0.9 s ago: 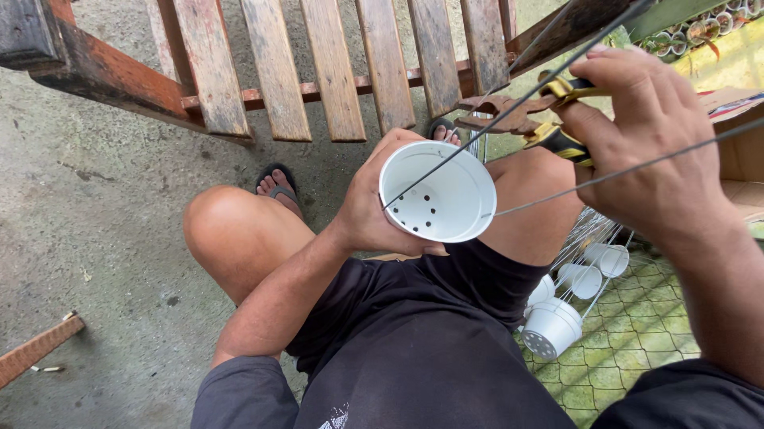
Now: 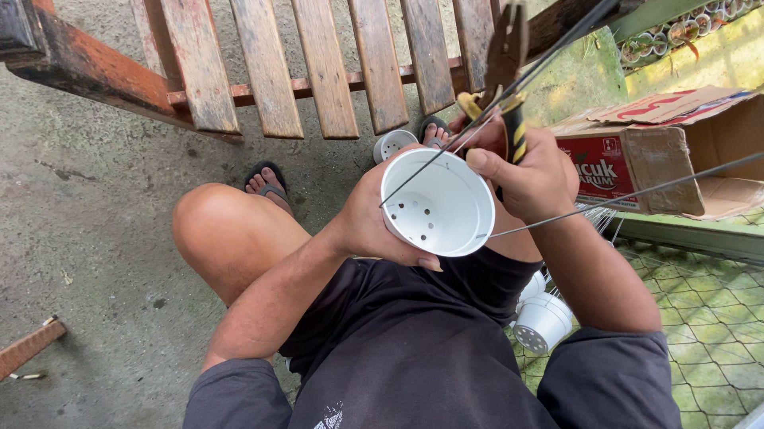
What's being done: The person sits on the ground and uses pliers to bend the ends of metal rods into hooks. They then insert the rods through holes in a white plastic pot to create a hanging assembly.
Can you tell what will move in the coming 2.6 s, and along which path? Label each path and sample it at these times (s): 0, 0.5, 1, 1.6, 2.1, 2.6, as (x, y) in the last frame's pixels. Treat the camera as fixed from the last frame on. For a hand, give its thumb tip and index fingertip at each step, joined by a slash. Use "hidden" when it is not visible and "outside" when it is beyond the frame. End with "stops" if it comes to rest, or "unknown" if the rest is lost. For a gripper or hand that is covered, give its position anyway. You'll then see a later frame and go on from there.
rusty pliers with yellow and black handles: (504, 86) (493, 77) (531, 90) (534, 148) (517, 148) (511, 150)
hanger of thin metal rods: (507, 93) (558, 113) (512, 96) (539, 114) (548, 129) (528, 119)
left hand: (431, 266)/(444, 160) (446, 263)/(443, 153) (437, 264)/(443, 166) (447, 256)/(447, 159) stops
right hand: (474, 159)/(466, 148) (461, 135)/(467, 136) (508, 138)/(499, 122) (582, 154)/(577, 131) (570, 152)/(569, 114) (556, 154)/(551, 127)

